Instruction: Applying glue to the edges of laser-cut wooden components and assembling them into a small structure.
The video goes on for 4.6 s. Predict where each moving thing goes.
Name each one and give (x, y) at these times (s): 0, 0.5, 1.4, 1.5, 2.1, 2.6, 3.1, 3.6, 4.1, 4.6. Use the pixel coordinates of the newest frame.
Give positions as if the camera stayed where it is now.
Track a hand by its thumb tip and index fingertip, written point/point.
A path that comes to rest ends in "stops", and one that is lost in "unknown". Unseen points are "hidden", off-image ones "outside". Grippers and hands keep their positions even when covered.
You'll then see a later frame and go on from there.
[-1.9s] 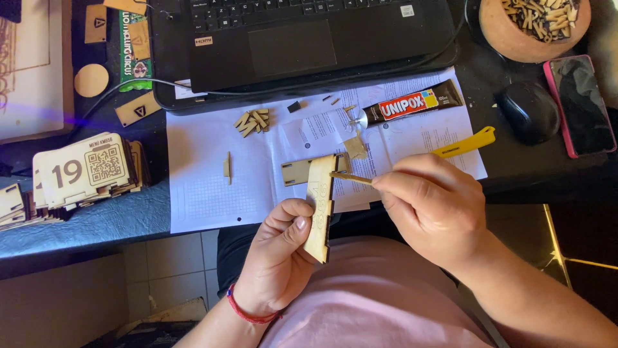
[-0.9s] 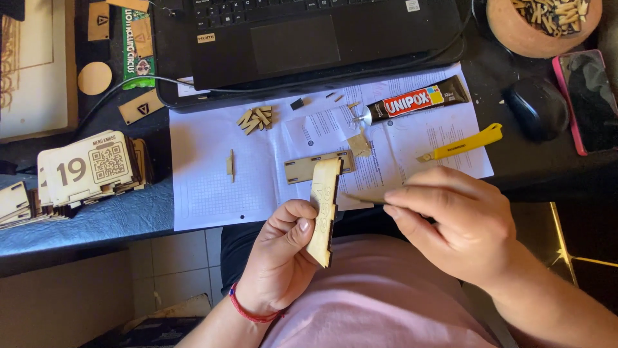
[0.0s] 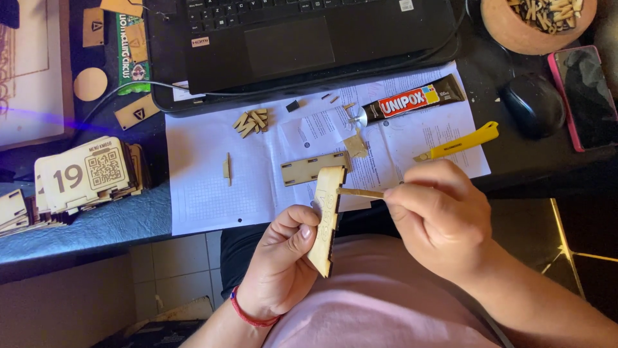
engraved wooden panel: (326, 219) (331, 231) (322, 242) (324, 243) (322, 243) (321, 243) (321, 244) (262, 181) (325, 170) (314, 170)
long thin wooden glue stick: (375, 194) (376, 209) (374, 243) (372, 244) (382, 244) (363, 245) (373, 228) (459, 201) (374, 164) (358, 161)
left hand: (312, 230)/(313, 223) (316, 238)/(318, 232) (317, 245)/(315, 243) (319, 244)/(318, 245) (318, 246)/(315, 246) (316, 247)/(314, 245) (317, 246)/(313, 248) (236, 196)/(211, 166) (311, 178)/(315, 159) (285, 178)/(287, 167)
right hand: (394, 190)/(393, 191) (391, 200)/(394, 206) (393, 252)/(385, 243) (390, 251)/(381, 241) (402, 249)/(397, 234) (373, 244)/(368, 239) (388, 229)/(383, 217) (432, 200)/(421, 190) (360, 163)/(347, 151) (349, 160)/(347, 157)

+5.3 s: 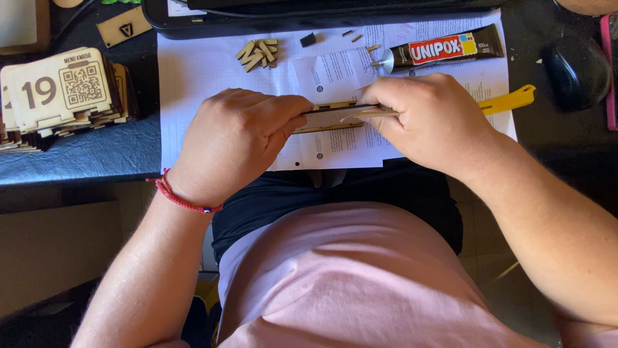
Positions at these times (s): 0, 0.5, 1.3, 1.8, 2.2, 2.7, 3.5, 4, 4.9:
engraved wooden panel: (333, 117) (332, 116) (330, 117) (326, 121) (321, 120) (320, 121) (332, 120) (320, 107) (307, 86)
slotted wooden base strip: (328, 116) (328, 116) (328, 116) (328, 116) (328, 116) (328, 116) (328, 116) (325, 126) (343, 96)
long thin wooden glue stick: (380, 114) (380, 113) (360, 120) (353, 123) (346, 124) (346, 123) (371, 155) (386, 174) (405, 93)
left hand: (304, 118)/(305, 107) (303, 117)/(308, 105) (304, 119)/(300, 114) (305, 122)/(307, 110) (299, 121)/(300, 113) (300, 122)/(303, 114) (301, 124)/(306, 112) (287, 112)/(292, 107) (287, 126)/(276, 136)
right hand: (369, 111)/(370, 107) (370, 110)/(373, 108) (382, 111)/(383, 116) (377, 118)/(377, 126) (374, 119)/(379, 127) (380, 122)/(381, 130) (423, 124)/(407, 120) (379, 159)/(368, 141) (346, 115)/(335, 96)

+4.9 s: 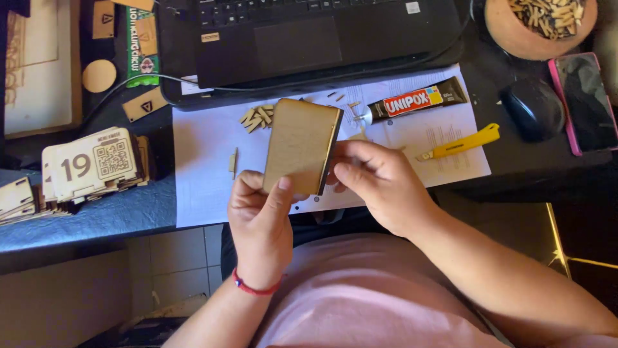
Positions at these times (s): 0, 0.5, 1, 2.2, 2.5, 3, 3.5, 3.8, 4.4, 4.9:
engraved wooden panel: (299, 147) (303, 170) (308, 204) (315, 213) (312, 218) (276, 230) (266, 225) (270, 227) (289, 222) (295, 226)
slotted wooden base strip: (330, 152) (334, 168) (338, 190) (343, 198) (336, 200) (274, 187) (277, 203) (278, 207) (292, 204) (297, 211)
tiny wooden sliver: (331, 95) (331, 95) (331, 95) (331, 95) (331, 95) (331, 95) (326, 113) (321, 126) (310, 165) (302, 167)
left hand: (285, 180)/(276, 189) (296, 207)/(277, 217) (295, 214)/(300, 217) (303, 224)/(305, 235) (295, 248)/(296, 239) (254, 250)/(279, 193) (234, 226)/(285, 185) (239, 231)/(292, 193) (259, 222)/(305, 176) (270, 229)/(310, 177)
right hand: (334, 169)/(323, 152) (342, 189)/(337, 166) (343, 218)/(330, 176) (351, 227)/(335, 190) (352, 223)/(331, 177) (361, 151)/(350, 140) (358, 97)/(354, 106) (336, 96)/(339, 100) (313, 161)/(308, 161) (302, 165)/(301, 164)

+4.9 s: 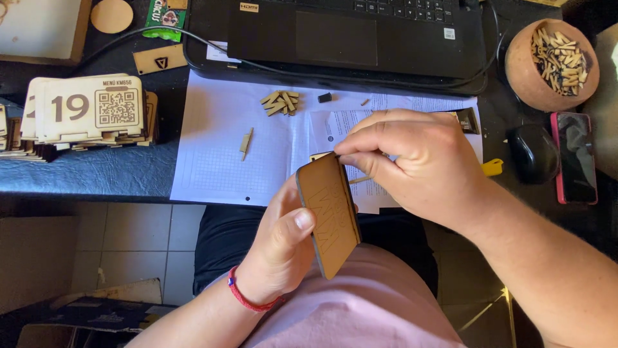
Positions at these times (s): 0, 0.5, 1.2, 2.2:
engraved wooden panel: (327, 215) (326, 212) (324, 199) (322, 196)
slotted wooden base strip: (348, 196) (346, 194) (344, 182) (347, 177)
tiny wooden sliver: (337, 156) (341, 155) (351, 205) (388, 229)
left hand: (312, 212)/(342, 168) (312, 205)/(348, 168) (314, 197)/(345, 163) (309, 198)/(332, 158)
right hand: (339, 153)/(340, 152) (354, 149)/(347, 157) (362, 202)/(354, 204) (395, 229)/(397, 226)

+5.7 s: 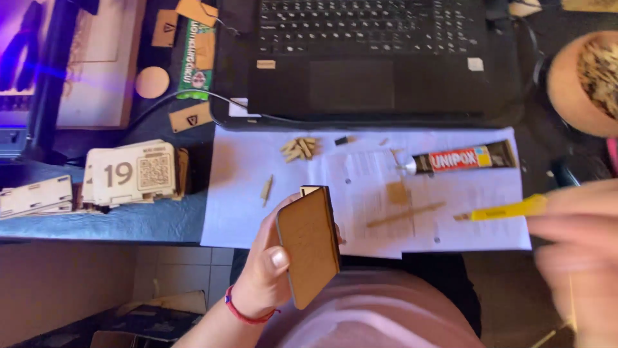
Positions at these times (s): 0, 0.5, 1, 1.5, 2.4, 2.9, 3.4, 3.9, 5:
engraved wooden panel: (307, 246) outside outside outside (353, 344) (351, 323) (372, 244) (319, 216) (333, 206)
slotted wooden base strip: (328, 222) (328, 313) outside (327, 318) (330, 294) (328, 285) (345, 219) (317, 225) (328, 211)
left hand: (286, 252)/(317, 199) outside/(334, 285) outside/(337, 346) outside/(341, 288) outside/(347, 280) outside/(340, 262) (341, 243)/(341, 231) (333, 228)/(332, 223) (161, 270)/(144, 288)
right hand: (559, 249)/(527, 223) outside/(348, 295) outside/(339, 343) outside/(330, 312) outside/(346, 283) outside/(335, 276) (370, 302)/(344, 233) (360, 257)/(375, 229) (446, 272)/(479, 293)

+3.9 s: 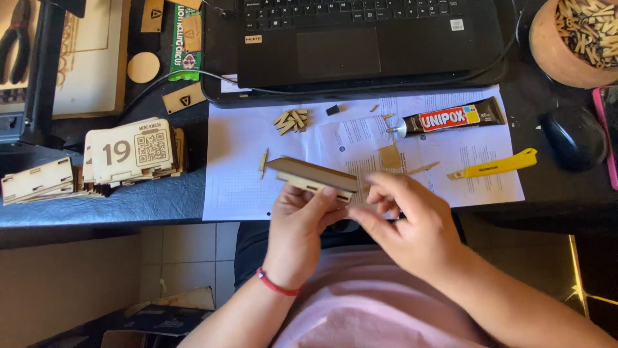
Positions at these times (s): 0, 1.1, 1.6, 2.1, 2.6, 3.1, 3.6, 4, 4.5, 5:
engraved wooden panel: (314, 173) (329, 160) stops
slotted wooden base strip: (314, 188) (326, 172) stops
wooden panel with number 19 and QR code: (129, 150) (129, 150) (128, 149) (124, 146) (271, 231) (290, 216) (262, 174) (262, 132) (288, 99) (323, 124)
narrow wooden offcut: hidden hidden hidden hidden hidden hidden hidden (220, 148) (234, 140) (262, 155)
left hand: (329, 189)/(328, 185) (166, 241)/(151, 258) (114, 185)/(109, 123) (115, 191)/(117, 121) (231, 279)/(292, 227) (263, 258)/(265, 281) (233, 205)/(231, 242) (234, 155)/(238, 196) (241, 125)/(252, 167) (255, 175)/(256, 120)
right hand: (356, 211)/(369, 181) (444, 235)/(477, 251) (430, 245)/(426, 238) (428, 250)/(423, 242) (353, 266)/(339, 223) (277, 237)/(272, 239) (246, 182)/(242, 176) (239, 134)/(235, 131) (269, 103)/(267, 99) (327, 135)/(305, 132)

